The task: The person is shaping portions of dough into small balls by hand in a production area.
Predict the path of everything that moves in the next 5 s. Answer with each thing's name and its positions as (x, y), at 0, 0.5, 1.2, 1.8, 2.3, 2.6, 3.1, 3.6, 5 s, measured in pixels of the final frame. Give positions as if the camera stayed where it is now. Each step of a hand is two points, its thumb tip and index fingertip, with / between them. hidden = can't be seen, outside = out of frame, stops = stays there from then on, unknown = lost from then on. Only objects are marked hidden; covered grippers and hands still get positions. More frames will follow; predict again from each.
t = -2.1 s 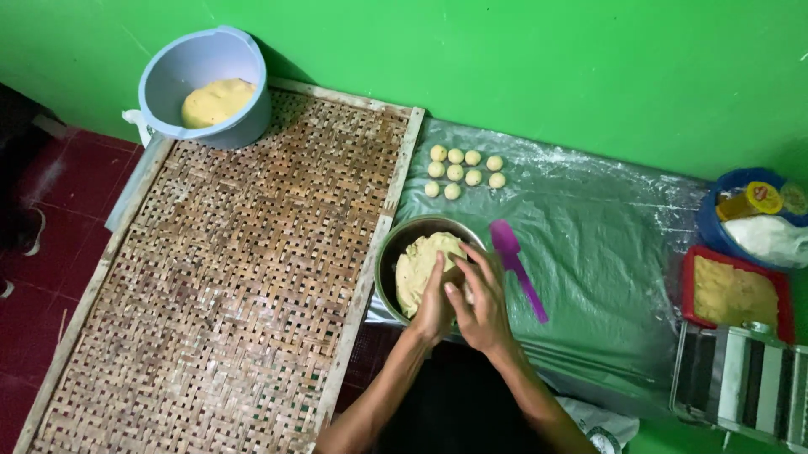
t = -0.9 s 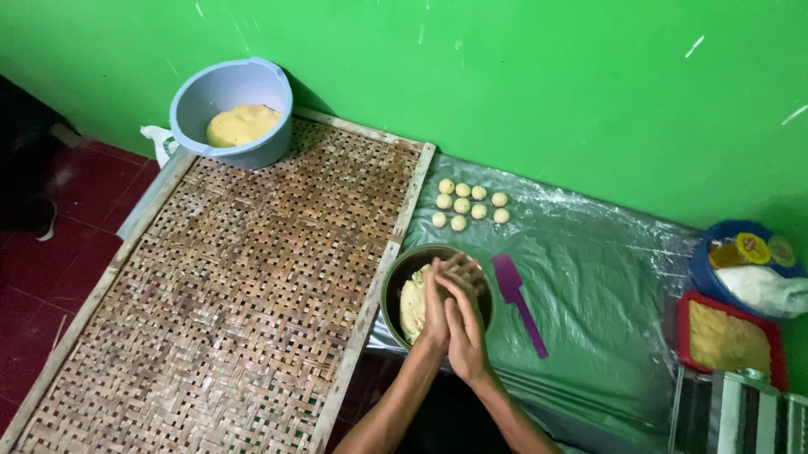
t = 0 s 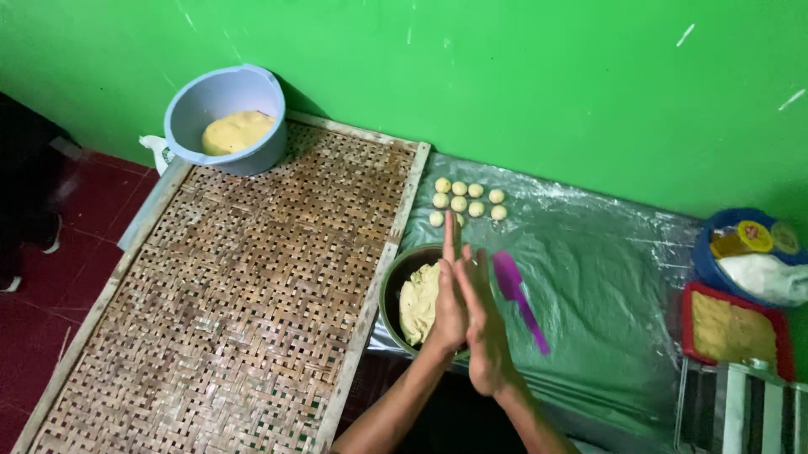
small dough ball: hidden (454, 340) hidden hidden hidden (473, 320) (493, 320) (506, 324) (500, 314)
left hand: (438, 259)/(446, 215) (416, 260)/(420, 207) (455, 295)/(468, 243) (456, 271)/(454, 214) (493, 264)/(470, 218) (460, 271)/(452, 223) (478, 283)/(470, 237) (496, 333)/(490, 268) (478, 292)/(493, 240)
right hand: (476, 330)/(461, 261) (451, 348)/(446, 275) (449, 351)/(446, 263) (486, 322)/(478, 277) (505, 286)/(487, 252) (491, 309)/(473, 269) (511, 314)/(496, 261) (553, 286)/(522, 228) (534, 254)/(504, 241)

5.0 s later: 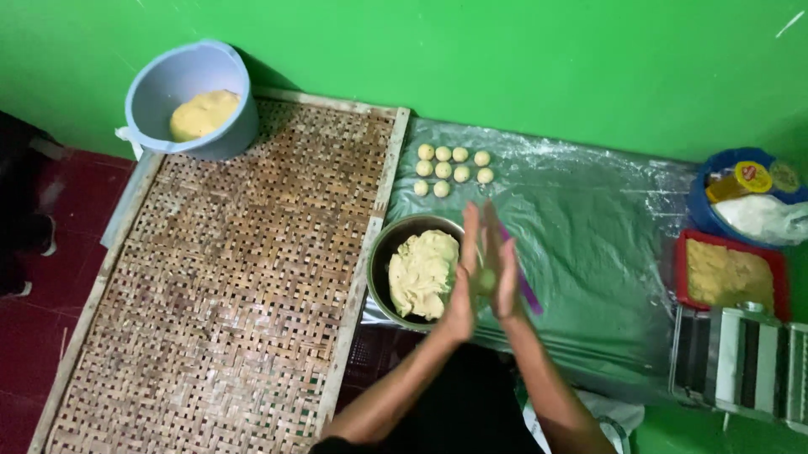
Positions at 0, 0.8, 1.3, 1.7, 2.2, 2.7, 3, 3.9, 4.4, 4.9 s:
small dough ball: (486, 280) (491, 297) (498, 299) (479, 292) (491, 278) (461, 257) (482, 218) (461, 183) stops
left hand: (454, 258)/(472, 204) (471, 283)/(463, 225) (480, 319)/(485, 242) (459, 259)/(461, 206) (475, 232)/(469, 205) (407, 218)/(411, 188) (435, 219)/(439, 208) (449, 240)/(447, 231) (433, 272)/(430, 247) (442, 287)/(430, 241)
right hand: (519, 216)/(491, 205) (517, 261)/(494, 214) (547, 262)/(515, 202) (507, 277)/(489, 215) (525, 267)/(511, 212) (459, 263)/(453, 236) (473, 223)/(474, 208) (454, 193)/(465, 174) (469, 231)/(472, 220) (441, 284)/(438, 247)

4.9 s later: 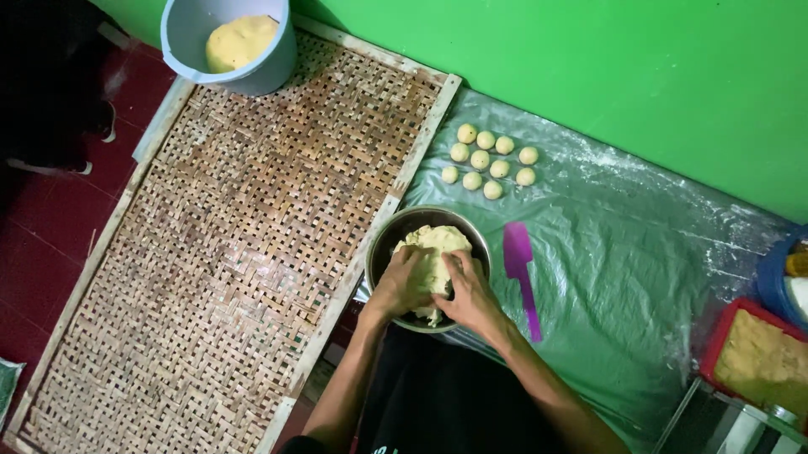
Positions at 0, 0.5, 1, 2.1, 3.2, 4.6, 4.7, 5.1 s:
small dough ball: hidden hidden hidden hidden (461, 333) (403, 314) (399, 314) hidden
large lump of pale dough: (433, 265) (433, 267) (433, 265) (429, 268) (429, 267) (407, 291) stops
left hand: (432, 304)/(434, 251) (439, 298)/(446, 253) (441, 287)/(446, 257) (438, 287)/(439, 264) (435, 288)/(441, 259) (433, 302)/(419, 339) (429, 296)/(407, 333) (396, 302)/(458, 326)
right hand: (433, 298)/(442, 258) (439, 288)/(441, 258) (440, 274)/(443, 257) (443, 292)/(449, 290) (463, 313)/(443, 310) (448, 331)/(456, 307) (442, 332)/(451, 310) (393, 354)/(406, 326)

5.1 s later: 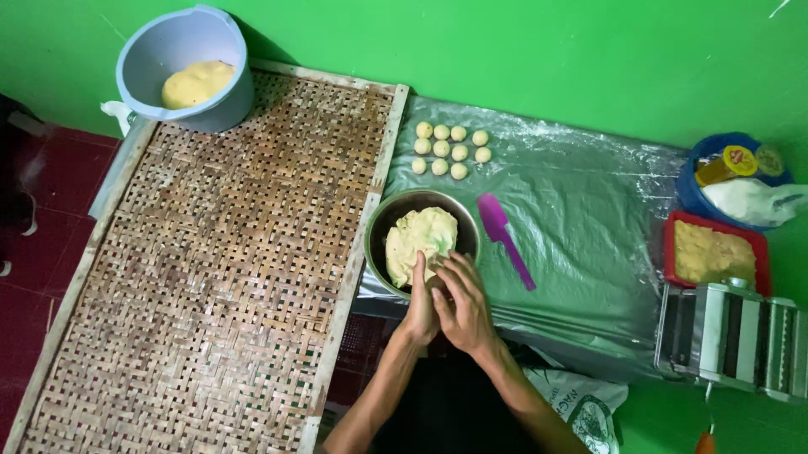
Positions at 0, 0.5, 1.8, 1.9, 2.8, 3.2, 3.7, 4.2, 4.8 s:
left hand: (420, 246)/(473, 262) (426, 266)/(498, 298) (427, 225)/(447, 273) (418, 222)/(441, 270) (434, 257)/(489, 267) (459, 241)/(482, 244) (460, 207)/(472, 253) (498, 167)/(520, 179) (479, 157)/(467, 132)
right hand: (430, 289)/(432, 267) (475, 262)/(466, 289) (518, 274)/(490, 256) (508, 273)/(488, 253) (499, 249)/(482, 290) (458, 282)/(450, 256) (548, 247)/(512, 239) (514, 197)/(499, 174) (489, 180)/(472, 150)

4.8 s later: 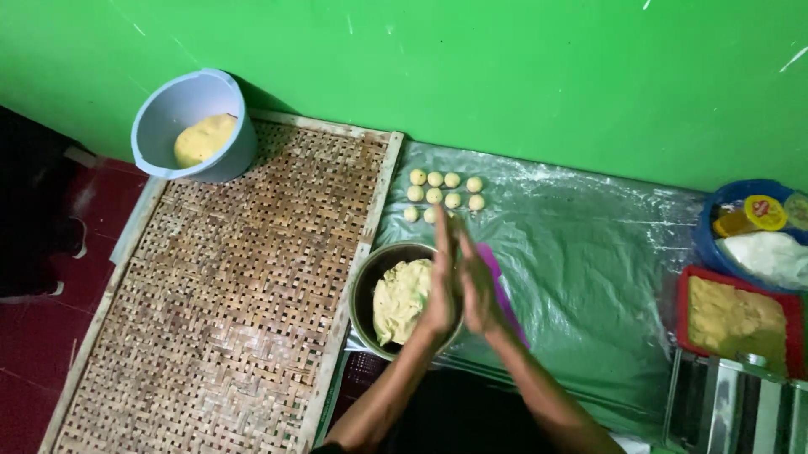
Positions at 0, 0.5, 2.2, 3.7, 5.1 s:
left hand: (442, 245)/(438, 208) (422, 219)/(423, 179) (477, 235)/(464, 196) (477, 258)/(469, 223) (488, 275)/(482, 238)
right hand: (455, 267)/(444, 227) (443, 271)/(446, 227) (502, 263)/(484, 234) (508, 285)/(496, 229) (524, 265)/(503, 230)

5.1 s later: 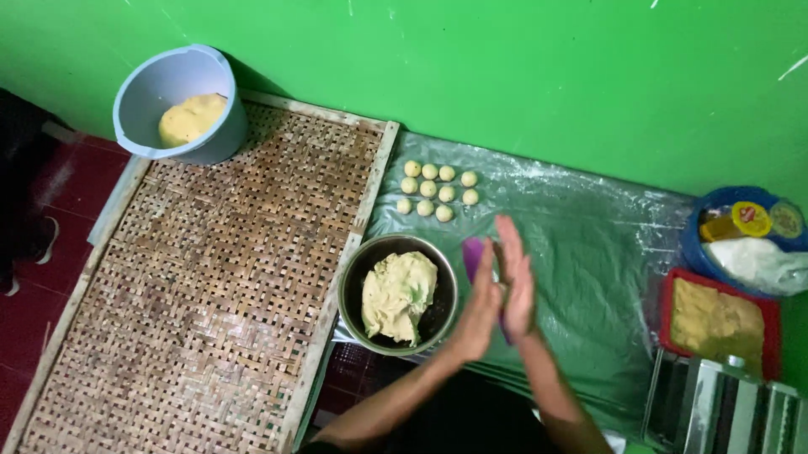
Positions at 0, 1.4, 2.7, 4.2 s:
small dough ball: hidden (455, 300) (469, 212) (469, 212)
left hand: (484, 270)/(479, 231) (439, 236)/(428, 211) (414, 263)/(420, 255) (417, 312)/(412, 262)
right hand: (520, 261)/(501, 224) (449, 297)/(449, 278) (463, 223)/(480, 208) (422, 303)/(412, 279)

